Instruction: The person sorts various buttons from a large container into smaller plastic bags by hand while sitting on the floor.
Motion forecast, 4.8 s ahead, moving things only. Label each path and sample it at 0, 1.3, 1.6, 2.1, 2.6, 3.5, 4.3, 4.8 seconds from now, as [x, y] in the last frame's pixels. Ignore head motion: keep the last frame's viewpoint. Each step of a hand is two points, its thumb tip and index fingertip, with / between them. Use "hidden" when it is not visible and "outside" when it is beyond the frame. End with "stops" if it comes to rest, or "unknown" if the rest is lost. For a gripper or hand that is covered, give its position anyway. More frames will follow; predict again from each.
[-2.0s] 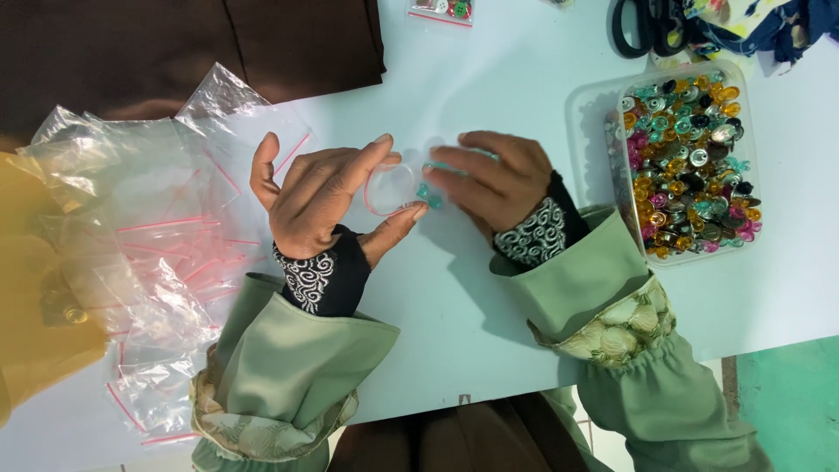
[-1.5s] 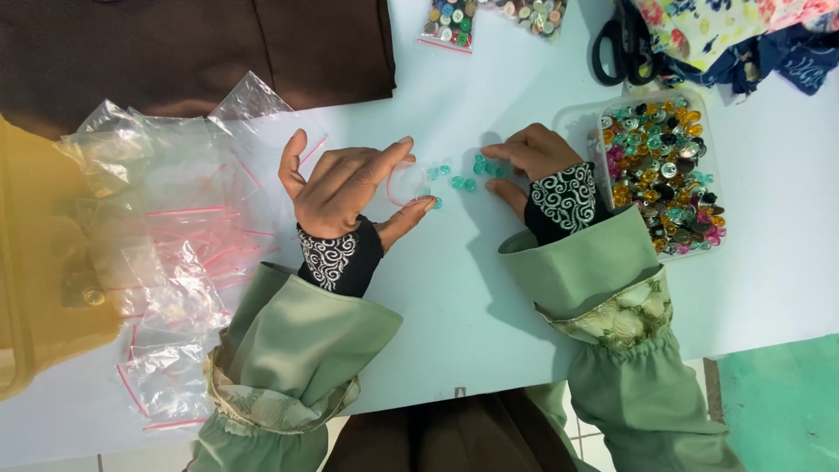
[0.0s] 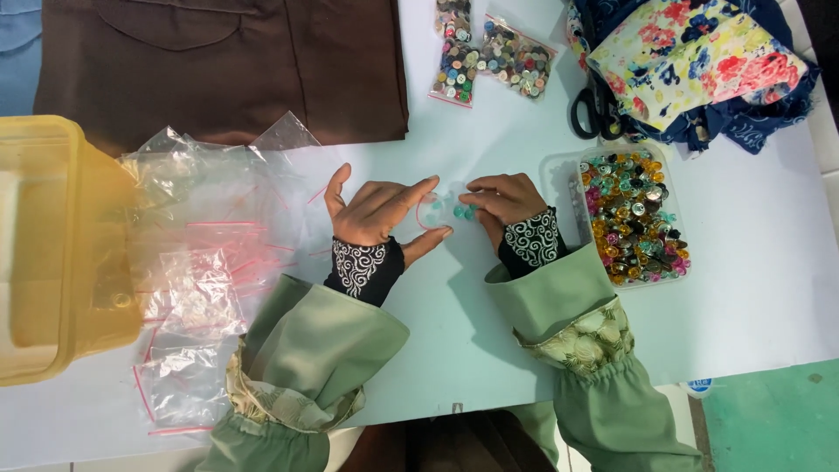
small clear zip bag with red seal: [430, 212] [438, 223] [440, 222] [440, 223] [436, 231] [433, 215] [422, 211] [419, 209]
bunch of translucent teal buttons: [459, 210] [452, 214] [446, 211] [447, 210] [454, 214] hidden [427, 212] [436, 220]
left hand: [448, 222]/[438, 179] [451, 233]/[448, 191] [455, 230]/[450, 186] [456, 230]/[451, 187] [457, 231]/[454, 194] [455, 227]/[441, 178] [452, 225]/[439, 172] [441, 222]/[425, 173]
right hand: [469, 208]/[459, 194] [466, 213]/[459, 205] [460, 221]/[454, 215] [467, 212]/[461, 209] [451, 226]/[445, 223] [456, 222]/[454, 217] [464, 216]/[457, 202] [431, 236]/[432, 234]

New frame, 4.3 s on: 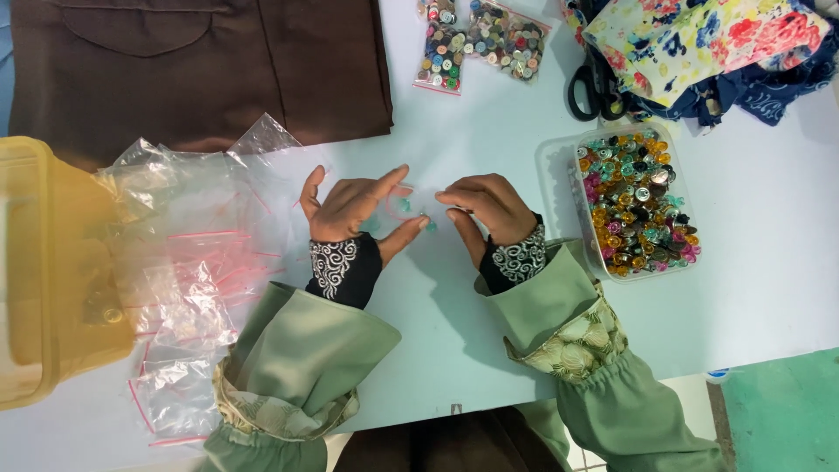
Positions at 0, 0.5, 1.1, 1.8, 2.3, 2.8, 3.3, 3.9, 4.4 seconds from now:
small clear zip bag with red seal: [397, 206] [397, 203] [421, 225] [435, 209] [434, 214] [430, 233] [430, 234] [425, 233] [449, 193]
bunch of translucent teal buttons: [402, 207] [414, 214] [426, 222] [419, 228] [424, 236] [429, 247] [428, 248] [421, 253] [437, 216]
left hand: [432, 218]/[411, 164] [422, 214]/[398, 165] [439, 225]/[433, 190] [430, 222]/[405, 155] [440, 259]/[439, 213] [427, 227]/[424, 217] [424, 227]/[424, 221] [413, 215]/[421, 212] [435, 226]/[416, 183]
right hand: [448, 206]/[438, 192] [419, 228]/[420, 225] [432, 237]/[436, 224] [470, 199]/[465, 198] [471, 192]/[469, 186] [451, 215]/[453, 191] [440, 216]/[438, 217] [445, 215]/[444, 217] [476, 182]/[474, 190]

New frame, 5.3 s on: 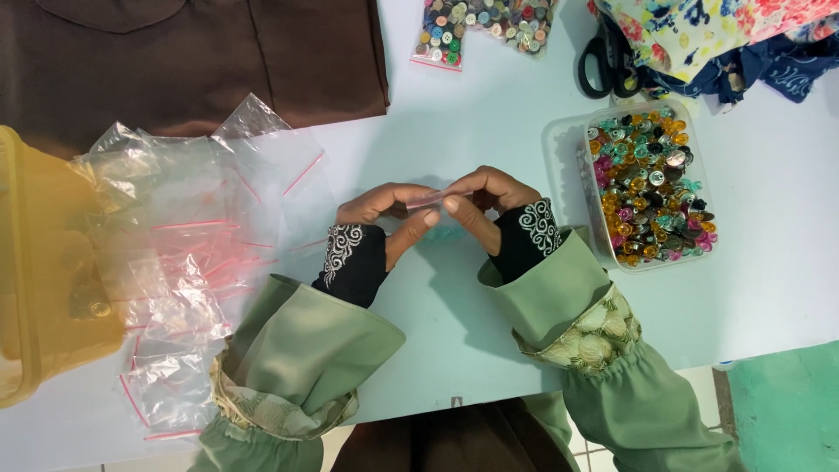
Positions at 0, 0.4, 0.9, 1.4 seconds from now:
left hand: [434, 223]/[431, 200] [426, 214]/[420, 214] [438, 221]/[426, 182] [437, 235]/[427, 182]
right hand: [446, 199]/[448, 196] [446, 205]/[444, 201] [456, 181]/[450, 179] [469, 175]/[468, 166]

